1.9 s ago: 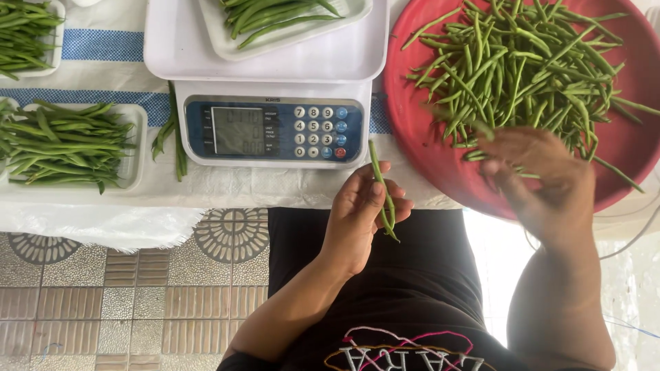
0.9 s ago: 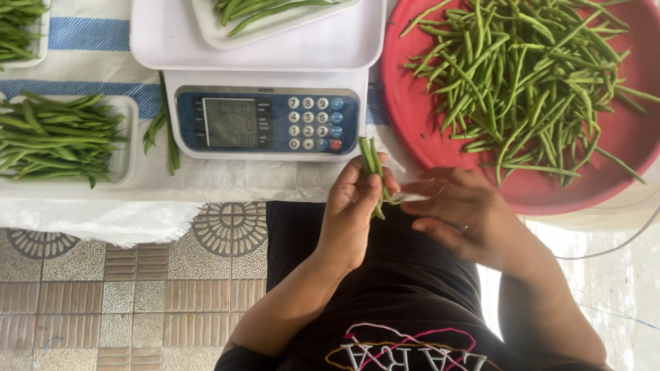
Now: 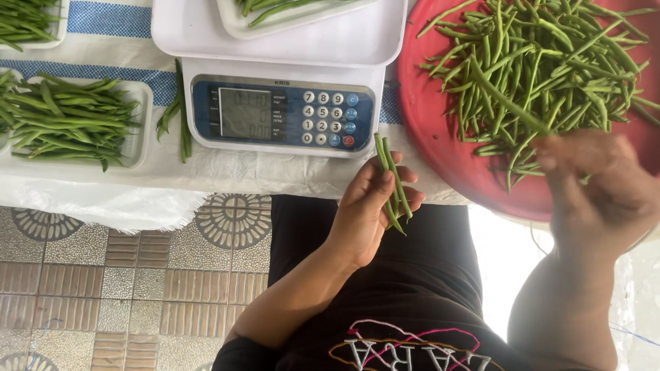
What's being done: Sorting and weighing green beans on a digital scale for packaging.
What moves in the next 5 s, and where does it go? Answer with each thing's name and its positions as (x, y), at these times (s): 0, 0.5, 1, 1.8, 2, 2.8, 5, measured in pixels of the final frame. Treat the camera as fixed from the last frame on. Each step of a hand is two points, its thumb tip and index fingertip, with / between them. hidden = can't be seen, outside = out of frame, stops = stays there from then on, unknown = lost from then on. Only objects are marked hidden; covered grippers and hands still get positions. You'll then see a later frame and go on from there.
small bunch of green beans: (392, 183) (384, 173) (373, 173) (391, 185) (391, 182) (380, 178) hidden
left hand: (390, 176)/(400, 161) (380, 169)/(388, 149) (370, 169)/(376, 146) (388, 179)/(396, 159) (387, 176)/(395, 156) (375, 174)/(383, 154) (315, 180)/(321, 137)
right hand: (534, 150)/(543, 151) (430, 237)/(411, 229) (436, 212)/(432, 205) (520, 63)/(498, 64) (532, 65)/(508, 61) (389, 187)/(392, 170) unknown

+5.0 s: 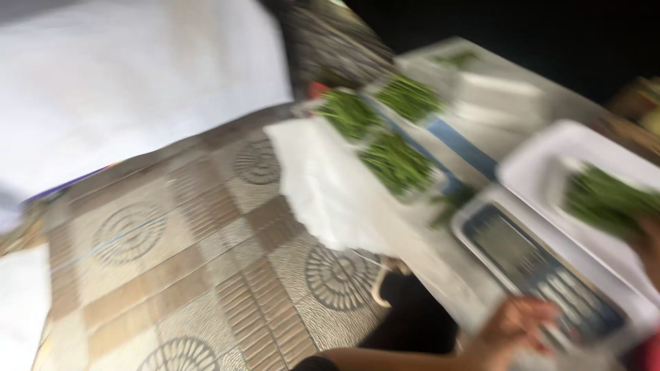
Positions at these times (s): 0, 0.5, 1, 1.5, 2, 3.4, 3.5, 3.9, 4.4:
small bunch of green beans: hidden hidden (640, 216) outside outside hidden hidden hidden hidden

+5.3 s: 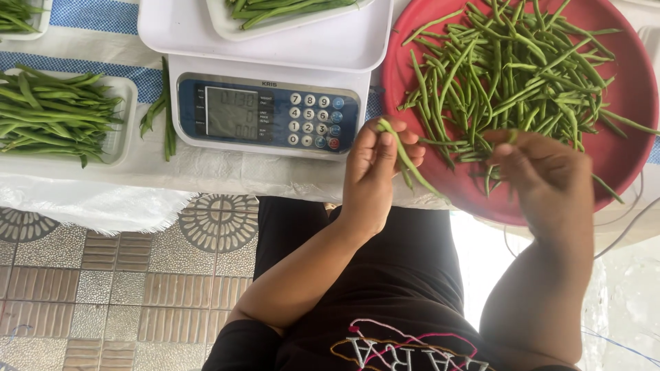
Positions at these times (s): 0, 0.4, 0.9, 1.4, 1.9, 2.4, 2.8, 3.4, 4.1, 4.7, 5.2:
handful of green beans: (404, 158) (402, 173) (400, 168) (404, 170) (384, 168) (387, 168) (384, 173) (374, 176) (382, 171) stops
left hand: (389, 136)/(405, 131) (388, 140)/(402, 133) (388, 144)/(402, 130) (394, 150)/(406, 130) (370, 145)/(379, 122) (373, 145)/(382, 121) (368, 149)/(378, 128) (354, 154)/(364, 135) (364, 148)/(373, 128) (360, 147)/(372, 132) (360, 148)/(370, 126)
right hand: (497, 147)/(488, 138) (452, 140)/(447, 133) (444, 167)/(435, 158) (409, 179)/(411, 164) (452, 122)/(456, 127) (426, 173)/(425, 169) (397, 191)/(396, 182) (447, 89)/(466, 101) (457, 119)/(457, 135) (428, 179)/(424, 191) (424, 180)/(423, 194)

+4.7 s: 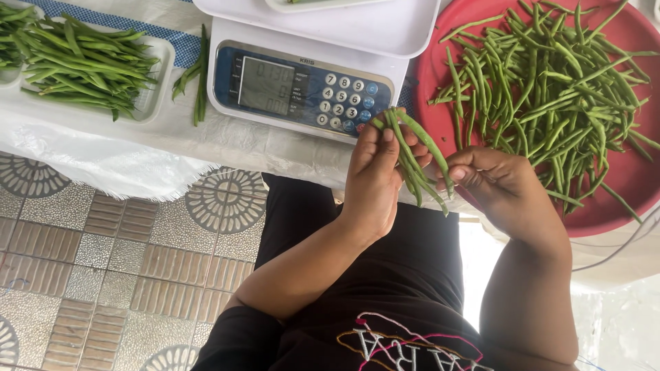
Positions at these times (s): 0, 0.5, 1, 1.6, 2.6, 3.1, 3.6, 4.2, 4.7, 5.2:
handful of green beans: (410, 157) (412, 158) (400, 156) (393, 158) (412, 158) (413, 168) (386, 153) outside outside outside
left hand: (390, 131)/(403, 119) (390, 133)/(402, 113) (387, 134)/(395, 116) (379, 137)/(384, 114) (405, 144)/(414, 114) (409, 166)/(432, 143) (378, 172)/(395, 132) (239, 118)/(208, 110) (234, 106)/(213, 99) (233, 107)/(216, 101)
right hand: (453, 171)/(446, 184) (448, 173)/(444, 187) (417, 182)/(418, 175) (476, 94)/(479, 100) (429, 175)/(426, 164) (411, 188)/(403, 169) (393, 188)/(398, 200) outside outside outside

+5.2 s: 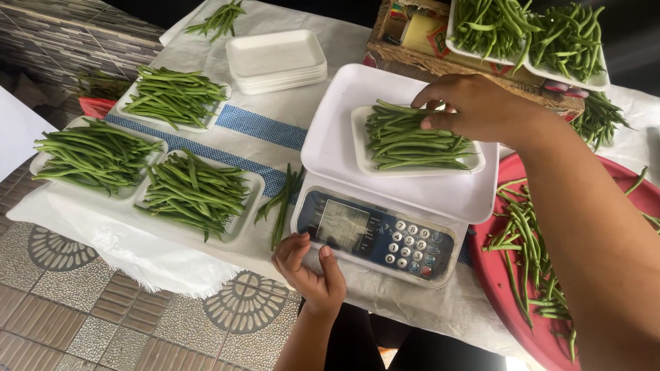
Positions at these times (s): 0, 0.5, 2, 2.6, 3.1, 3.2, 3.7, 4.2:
few long green beans: hidden hidden hidden hidden hidden hidden outside (659, 252)
left hand: (320, 249)/(309, 245) (314, 252)/(305, 245) (404, 369)/(408, 360) outside outside outside outside (579, 316)/(566, 255)
right hand: (426, 122)/(416, 110) (430, 119)/(421, 101) outside/(408, 353) outside/(656, 207) (644, 222)/(622, 203) (602, 224)/(600, 212) outside outside

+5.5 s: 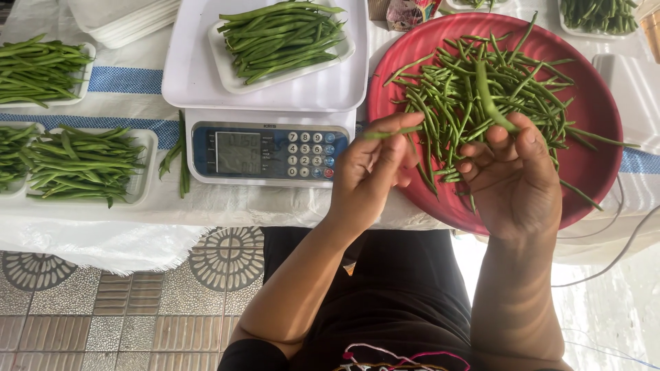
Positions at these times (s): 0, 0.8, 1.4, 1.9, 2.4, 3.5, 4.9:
few long green beans: (489, 103) (418, 120) (384, 144) (385, 152) (385, 153) (368, 157) (393, 182)
left hand: (402, 141)/(420, 119) (398, 138)/(407, 113) (400, 152)/(406, 137) (396, 159)/(394, 131) (390, 152)/(397, 147) (372, 156)/(384, 154) (395, 174)/(405, 167)
right hand: (525, 136)/(514, 119) (447, 161)/(450, 147) (404, 167)/(408, 165) (539, 90)/(540, 101) (479, 120)/(485, 107) (520, 87)/(533, 103) (444, 137)/(433, 109)

